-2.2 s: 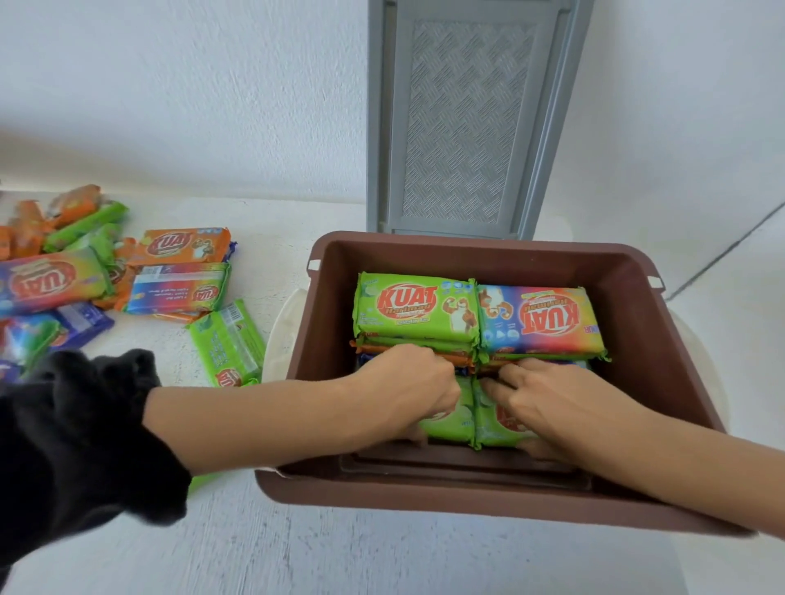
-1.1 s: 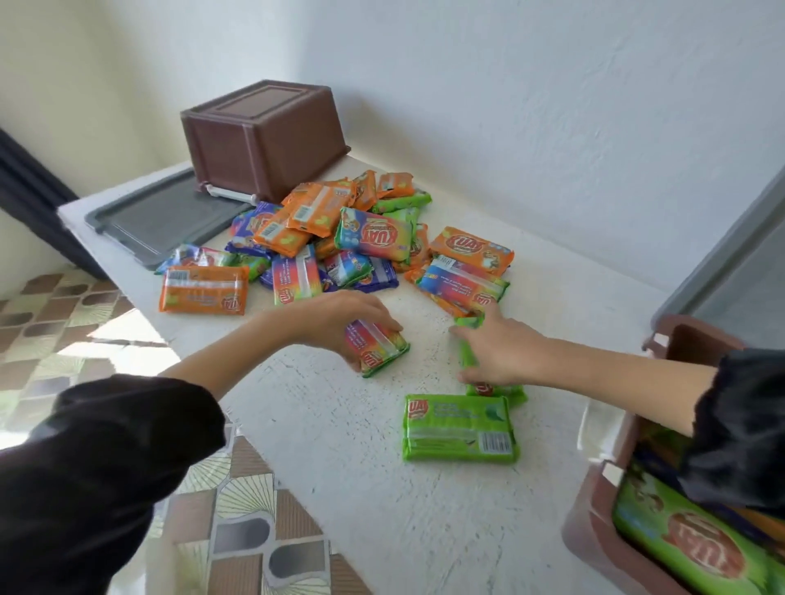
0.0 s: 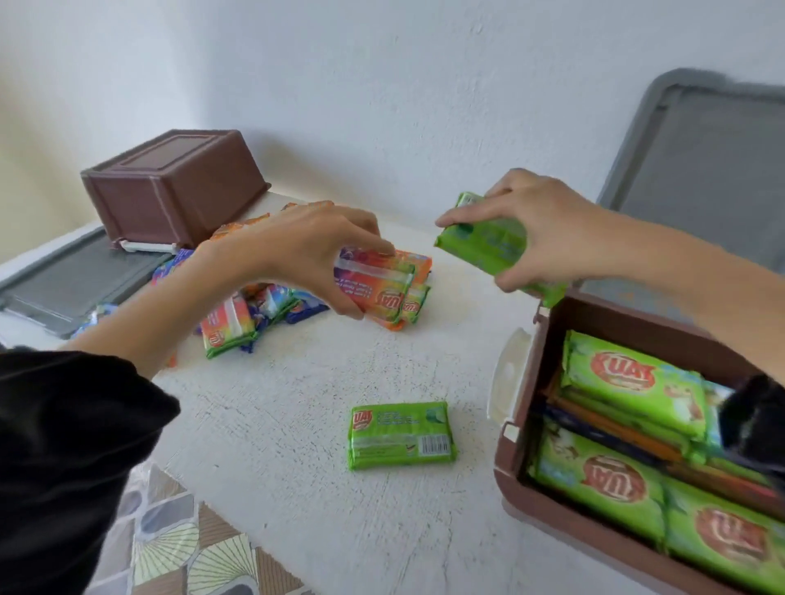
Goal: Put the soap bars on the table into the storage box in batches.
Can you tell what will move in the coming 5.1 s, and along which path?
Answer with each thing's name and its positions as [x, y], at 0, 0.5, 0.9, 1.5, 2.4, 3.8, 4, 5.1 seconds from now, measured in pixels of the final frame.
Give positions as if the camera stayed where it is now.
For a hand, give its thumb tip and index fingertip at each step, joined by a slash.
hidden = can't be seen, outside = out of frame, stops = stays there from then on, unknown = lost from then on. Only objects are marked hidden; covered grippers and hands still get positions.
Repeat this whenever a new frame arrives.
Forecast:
rainbow soap bar: [365, 282] [671, 449] [654, 495] [645, 498] [612, 485] stops
green soap bar: [497, 245] outside [782, 563] [757, 553] outside stops
rainbow soap bar: [227, 323] [227, 323] [227, 323] [227, 323] [227, 323] [314, 362] [325, 377] [593, 323]
green soap bar: [400, 434] [400, 434] [400, 434] [400, 434] [400, 434] [420, 392] [422, 393] outside
left hand: [374, 321]/[398, 250] [657, 499]/[677, 420] [586, 548]/[615, 471] [648, 521]/[670, 467] [711, 431]/[697, 412] [322, 399]/[339, 369] [323, 421]/[342, 389] [583, 367]/[679, 284]
right hand: [487, 284]/[428, 218] outside/[705, 412] outside/[688, 450] outside/[739, 526] [763, 515]/[714, 437] [421, 408]/[373, 363] [422, 406]/[374, 363] [759, 409]/[685, 267]

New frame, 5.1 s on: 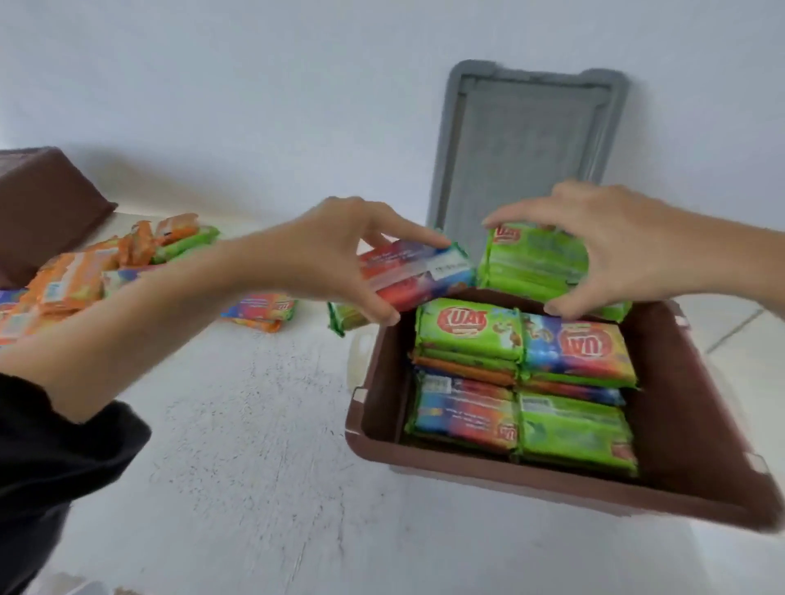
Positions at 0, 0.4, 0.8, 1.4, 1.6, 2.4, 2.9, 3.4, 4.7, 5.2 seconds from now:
rainbow soap bar: [402, 282] [502, 404] [490, 411] [483, 408] [483, 408] [483, 408] [483, 408] [483, 408] hidden hidden
green soap bar: [549, 270] [617, 423] [593, 427] [595, 427] [595, 427] [595, 427] [595, 427] [595, 427] hidden hidden
rainbow soap bar: [170, 282] [170, 282] [170, 282] [170, 282] [170, 282] [184, 289] [186, 248] [416, 295] [477, 402] [477, 402]
rainbow soap bar: [260, 307] [260, 307] [260, 307] [260, 307] [260, 307] [260, 310] [292, 249] [535, 304] [583, 419] [583, 419]
left hand: [403, 322]/[458, 237] [481, 431]/[548, 399] [469, 449]/[511, 403] [488, 299]/[499, 274] [337, 227]/[346, 208] [196, 305]/[199, 257] [201, 277]/[211, 214] [433, 333]/[471, 263] [494, 367]/[496, 314] [243, 249]/[242, 231]
right hand: [536, 324]/[474, 224] [612, 461]/[548, 370] [624, 520]/[569, 419] [508, 307]/[491, 273] [385, 247]/[370, 212] [253, 329]/[223, 288] [277, 274]/[238, 223] [509, 350]/[463, 249] [526, 374]/[503, 308] [306, 268]/[293, 228]

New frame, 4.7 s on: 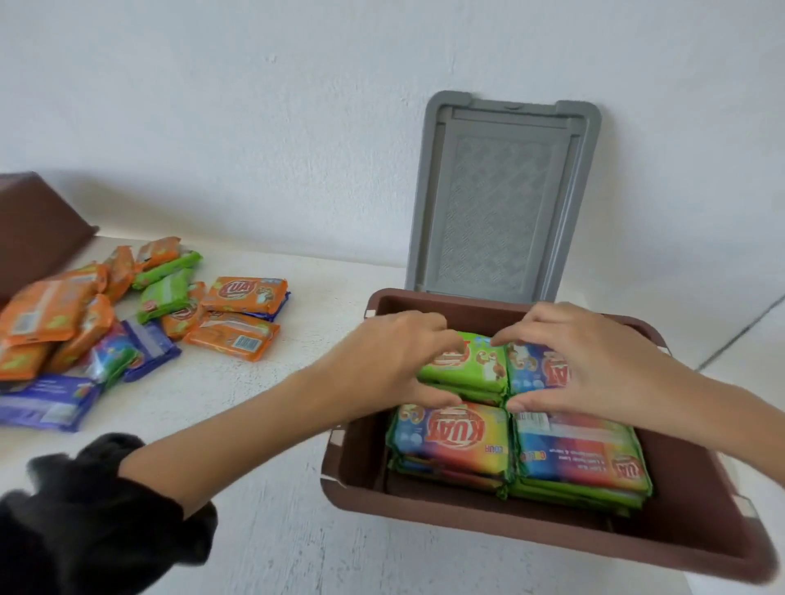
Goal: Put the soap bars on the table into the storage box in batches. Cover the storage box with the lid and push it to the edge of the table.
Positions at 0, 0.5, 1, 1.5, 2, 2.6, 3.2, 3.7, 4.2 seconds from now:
green soap bar: [166, 294] [169, 287] [171, 280] [174, 279] [278, 215] [483, 398] [464, 422] [468, 421] [461, 420]
orange soap bar: [245, 294] [245, 294] [237, 291] [240, 289] [373, 225] [588, 431] [576, 437] [578, 435] [590, 435]
left hand: [464, 400]/[466, 343] [207, 280]/[208, 260] [194, 280]/[153, 272] [187, 277]/[171, 277] [285, 220]/[293, 176] [470, 441]/[531, 396] [454, 451]/[511, 407] [473, 457]/[506, 406] [478, 235]/[478, 167]
right hand: [495, 408]/[472, 338] [272, 300]/[259, 257] [220, 310]/[211, 272] [229, 306]/[214, 268] [351, 253]/[327, 191] [573, 478]/[537, 374] [544, 471]/[518, 377] [538, 467]/[512, 376] [531, 243]/[542, 167]

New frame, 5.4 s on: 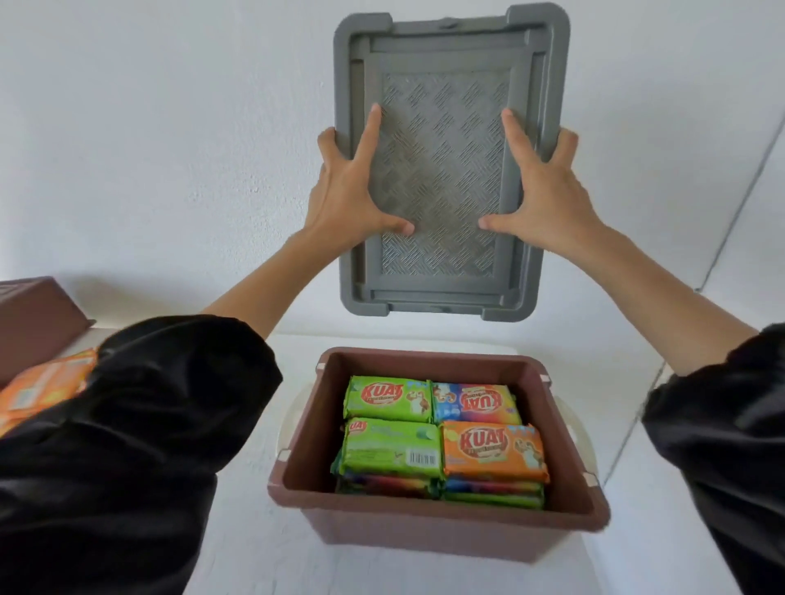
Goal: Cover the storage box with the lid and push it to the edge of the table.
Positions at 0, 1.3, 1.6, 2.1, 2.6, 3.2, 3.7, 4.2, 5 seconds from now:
gray plastic lid: [445, 166] [420, 435] [452, 417] [447, 409] [437, 418] [429, 420] [436, 417] [436, 421] [430, 335]
brown storage box: [439, 454] [439, 454] [439, 454] [439, 454] [439, 454] [439, 454] [439, 454] [437, 476] [432, 384]
left hand: [419, 234]/[370, 104] [405, 388]/[390, 351] [403, 412]/[341, 412] [393, 407]/[379, 359] [392, 422]/[378, 369] [374, 426]/[335, 355] [398, 427]/[337, 359] [407, 420]/[405, 402] [389, 318]/[374, 354]
right hand: [478, 225]/[508, 106] [496, 446]/[491, 405] [534, 381]/[500, 357] [489, 382]/[495, 348] [525, 419]/[536, 371] [470, 432]/[503, 387] [471, 434]/[499, 389] [487, 419]/[495, 382] [481, 324]/[477, 352]

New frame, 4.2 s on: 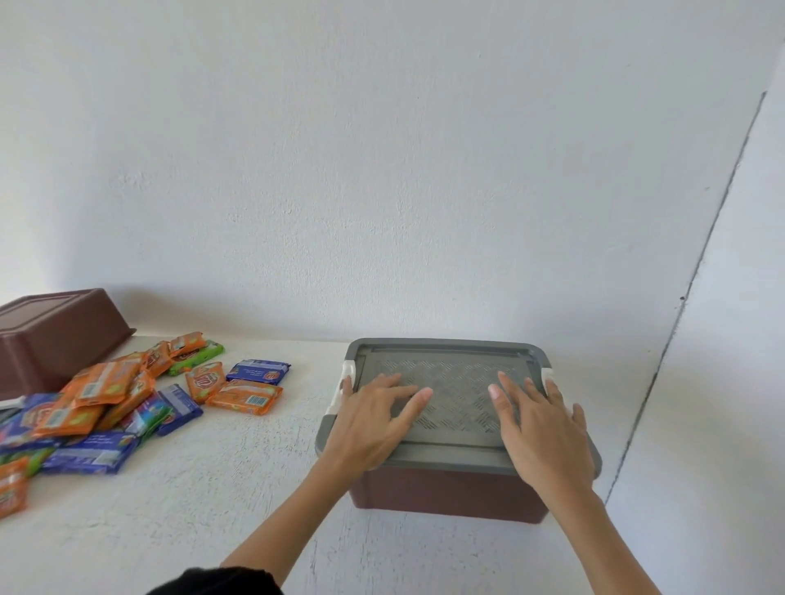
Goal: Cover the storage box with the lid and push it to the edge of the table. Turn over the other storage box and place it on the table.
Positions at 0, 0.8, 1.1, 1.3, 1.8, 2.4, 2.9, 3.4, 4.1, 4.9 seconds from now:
gray plastic lid: [451, 402] [442, 333] [439, 320] stops
brown storage box: [451, 460] [443, 379] [442, 365] [441, 360] [444, 353] stops
brown storage box: [55, 337] [55, 337] [55, 337] [55, 337] [55, 337] [55, 337] [48, 356] [44, 346] [215, 341] [358, 446]
left hand: [432, 389]/[426, 383] [409, 317]/[397, 348] [407, 304]/[398, 331] [404, 301]/[395, 324] [347, 313]/[348, 295] outside outside outside [131, 326]/[115, 316] [347, 484]/[334, 431]
right hand: [496, 390]/[501, 365] [488, 322]/[485, 348] [478, 310]/[477, 330] [472, 310]/[471, 321] [379, 300]/[382, 286] [84, 336]/[95, 320] [4, 325]/[29, 315] [2, 316]/[32, 303] [177, 319]/[201, 295] [398, 403]/[389, 394]

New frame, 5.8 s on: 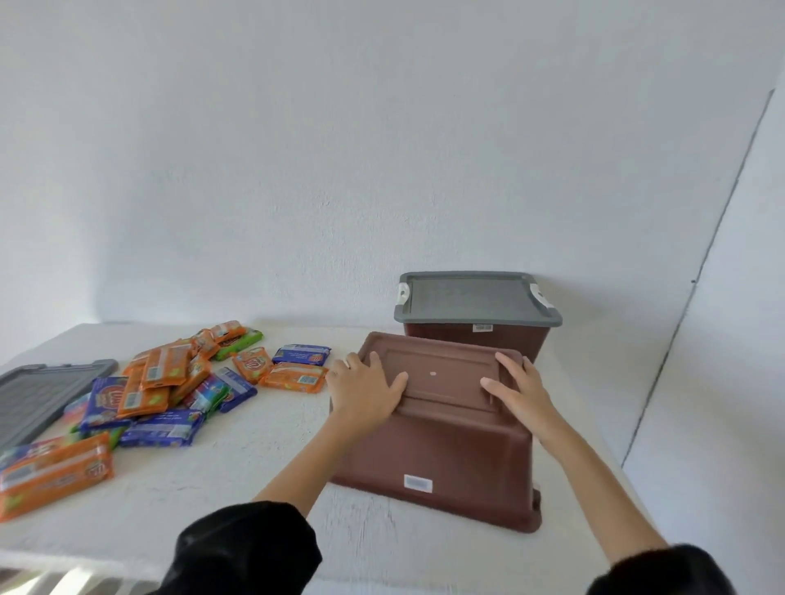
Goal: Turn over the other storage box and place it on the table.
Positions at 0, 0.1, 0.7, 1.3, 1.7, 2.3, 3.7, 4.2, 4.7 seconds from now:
brown storage box: [438, 427] [460, 423] [466, 425] [472, 398] [468, 405] [471, 407] [483, 432] [493, 431] hidden
left hand: [399, 369]/[370, 352] [417, 382]/[387, 353] [411, 450]/[370, 400] [406, 334]/[388, 300] [379, 305]/[387, 315] [409, 398]/[365, 340] [372, 365]/[368, 371] [324, 346]/[318, 329] [6, 385]/[14, 375]
right hand: [481, 379]/[492, 351] [495, 375]/[497, 349] [519, 456]/[576, 400] [528, 344]/[539, 306] [570, 311]/[555, 307] [525, 400]/[581, 347] [588, 383]/[574, 382] [450, 329]/[461, 296] [103, 366]/[110, 338]

